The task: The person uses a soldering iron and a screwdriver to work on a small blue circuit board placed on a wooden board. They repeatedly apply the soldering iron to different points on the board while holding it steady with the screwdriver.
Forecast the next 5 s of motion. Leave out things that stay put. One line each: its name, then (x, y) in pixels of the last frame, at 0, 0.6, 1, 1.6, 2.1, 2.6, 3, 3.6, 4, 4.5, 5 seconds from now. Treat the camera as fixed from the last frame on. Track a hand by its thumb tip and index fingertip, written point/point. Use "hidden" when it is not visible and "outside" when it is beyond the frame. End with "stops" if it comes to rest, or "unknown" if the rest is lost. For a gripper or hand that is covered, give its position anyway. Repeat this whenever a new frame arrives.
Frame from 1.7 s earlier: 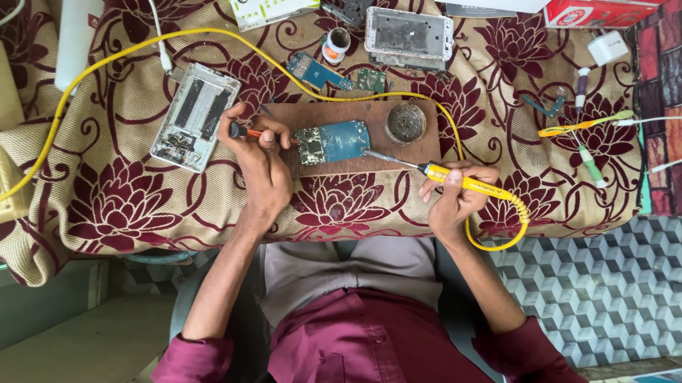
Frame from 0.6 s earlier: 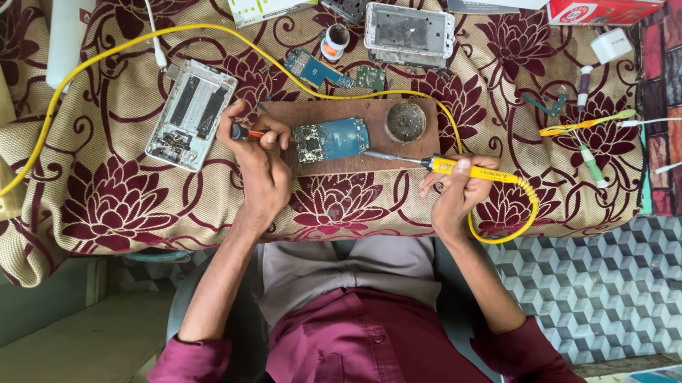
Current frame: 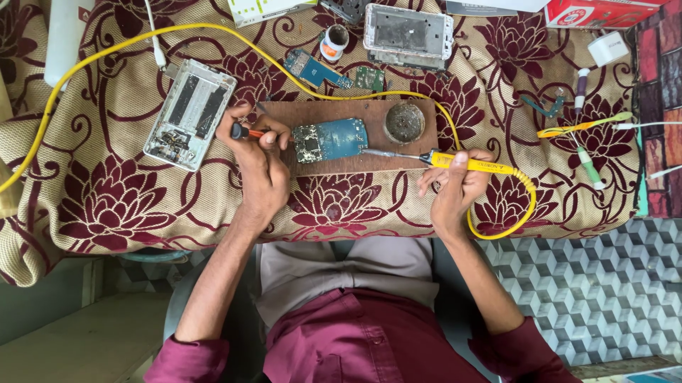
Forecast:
yellow soldering iron: (448, 161) (451, 151) (447, 149) (447, 149) (449, 149) (438, 158) (438, 167) (427, 175) (429, 174) (437, 162) (427, 151)
orange and black screwdriver: (254, 133) (252, 132) (252, 131) (254, 131) (253, 133) (249, 130) (246, 126) (240, 128) stops
left hand: (263, 128)/(250, 107) (263, 128)/(248, 107) (263, 126)/(246, 105) (261, 131)/(252, 112) (261, 128)/(254, 114) (256, 123)/(240, 99) (253, 126)/(230, 98) (250, 121)/(222, 97) stops
right hand: (462, 157)/(456, 159) (469, 139)/(451, 154) (468, 137)/(456, 147) (463, 140)/(453, 144) (471, 146)/(454, 152) (456, 155)/(454, 159) (456, 172)/(464, 161) (440, 186)/(450, 174) (445, 184)/(451, 173) (452, 154)/(455, 158) (444, 137)/(454, 142)

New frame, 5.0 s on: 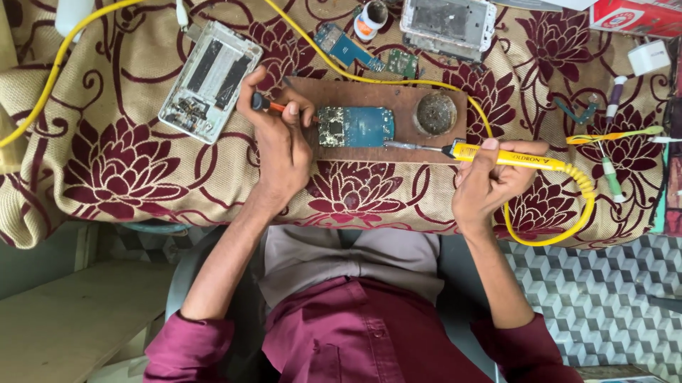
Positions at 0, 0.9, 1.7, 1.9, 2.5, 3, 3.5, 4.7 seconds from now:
yellow soldering iron: (467, 153) (436, 199) (455, 181) (457, 186) (444, 166) (424, 180) (417, 147) (500, 176)
orange and black screwdriver: (275, 106) (275, 107) (275, 106) (273, 109) (289, 105) (278, 110) (285, 128) (282, 36)
blue circuit board: (356, 127) (356, 127) (356, 127) (356, 127) (360, 136) (359, 138) (358, 113) (357, 104)
left hand: (289, 100)/(264, 74) (286, 101)/(276, 89) (285, 100)/(272, 81) (283, 101)/(271, 81) (302, 106)/(291, 82) (294, 108)/(282, 85) (294, 120)/(292, 106) (283, 35)/(288, 34)
right hand: (489, 140)/(498, 146) (433, 203)/(455, 203) (464, 186)/(481, 184) (471, 189)/(485, 187) (455, 179)/(459, 163) (435, 189)/(440, 177) (422, 149)/(425, 143) (529, 188)/(517, 180)

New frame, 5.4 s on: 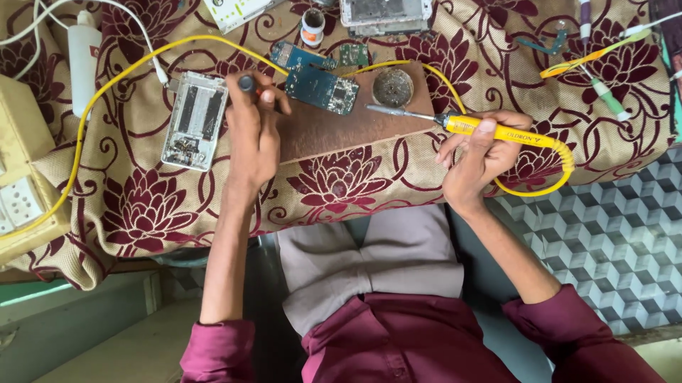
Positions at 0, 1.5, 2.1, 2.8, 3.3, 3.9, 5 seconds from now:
yellow soldering iron: (460, 124) (470, 127) (415, 126) (420, 122) (410, 107) (394, 89) (397, 88)
orange and black screwdriver: (254, 88) (251, 62) (238, 84) (252, 104) (247, 126) hidden hidden
blue circuit board: (322, 89) (323, 117) stops
left hand: (256, 90)/(266, 87) (265, 77)/(264, 62) (239, 76)/(250, 68) (257, 100)/(267, 88) (255, 119)/(265, 112) (341, 194)/(353, 169) (342, 186)/(351, 158)
right hand: (488, 124)/(482, 126) (498, 132)/(488, 128) (422, 126)/(428, 120) (430, 111)/(431, 114) (414, 87)/(423, 103) (384, 79)/(401, 87) (387, 77)/(401, 87)

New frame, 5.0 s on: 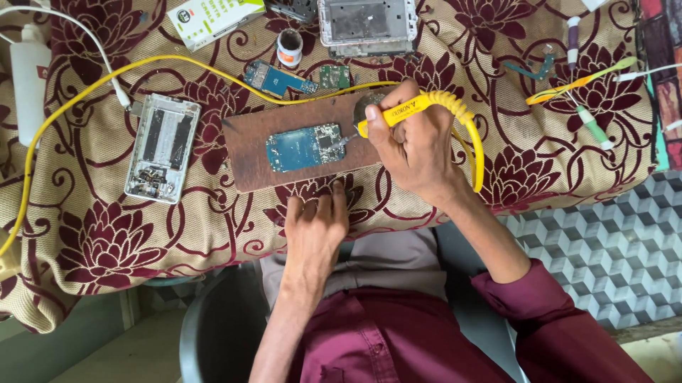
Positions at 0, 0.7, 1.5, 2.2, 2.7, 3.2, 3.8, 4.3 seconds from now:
orange and black screwdriver: hidden hidden hidden hidden (286, 133) (270, 142) (293, 124) (256, 138)
left hand: (324, 209)/(333, 181) (333, 197)/(342, 177) (330, 201)/(345, 175) (339, 201)/(346, 177) (297, 119)/(289, 123) (293, 141)/(289, 131) (314, 113)/(299, 113) (273, 143)/(254, 131)
right hand: (371, 110)/(386, 120) (358, 121)/(377, 132) (356, 120)/(377, 128) (360, 116)/(377, 122) (355, 119)/(377, 123) (354, 118)/(374, 125) (351, 121)/(375, 128) (362, 120)/(379, 125)

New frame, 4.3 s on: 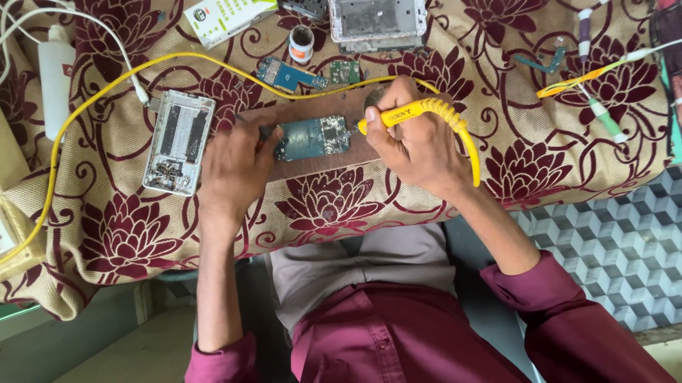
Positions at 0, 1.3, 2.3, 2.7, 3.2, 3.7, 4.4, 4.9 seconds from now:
yellow soldering iron: (383, 120) (411, 133) (419, 156) (424, 154) (422, 153) (420, 151) (418, 158) (421, 161)
orange and black screwdriver: (265, 133) (220, 141) (220, 154) (221, 151) (230, 150) stops
left hand: (282, 139)/(264, 127) (202, 139)/(204, 122) (193, 160)/(204, 138) (196, 161)/(205, 138) (211, 152)/(218, 137) (221, 151)/(212, 127) (245, 143)/(202, 126) (242, 143)/(189, 131)
right hand: (370, 115)/(386, 120) (434, 117)/(436, 119) (431, 164)/(436, 148) (438, 160)/(440, 143) (437, 161)/(443, 146) (439, 155)/(441, 143) (436, 158)/(443, 152) (439, 159)/(444, 154)

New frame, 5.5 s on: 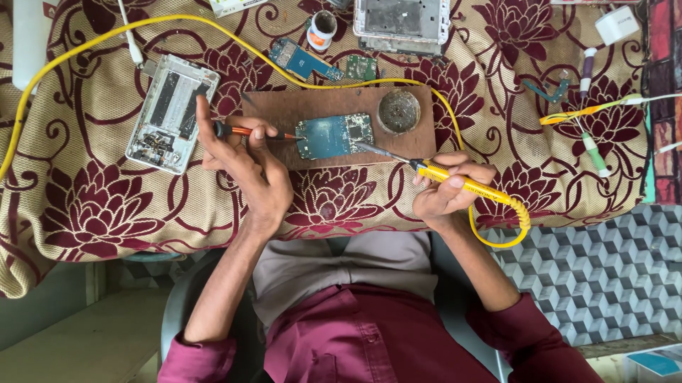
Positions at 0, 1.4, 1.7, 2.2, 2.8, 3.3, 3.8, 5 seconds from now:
yellow soldering iron: (433, 172) (446, 165) (436, 168) (443, 163) (445, 160) (447, 159) (452, 151) (451, 150)
left hand: (253, 124)/(198, 107) (253, 128)/(201, 110) (252, 125)/(197, 107) (252, 127)/(197, 107) (251, 128)/(196, 111) (259, 129)/(212, 100) (255, 130)/(217, 97) (251, 126)/(204, 102)
right hand: (455, 177)/(455, 167) (474, 169)/(472, 161) (454, 174)/(457, 164) (467, 167)/(465, 159) (468, 162)/(468, 156) (470, 162)/(468, 154) (479, 148)/(471, 145) (477, 145)/(471, 145)

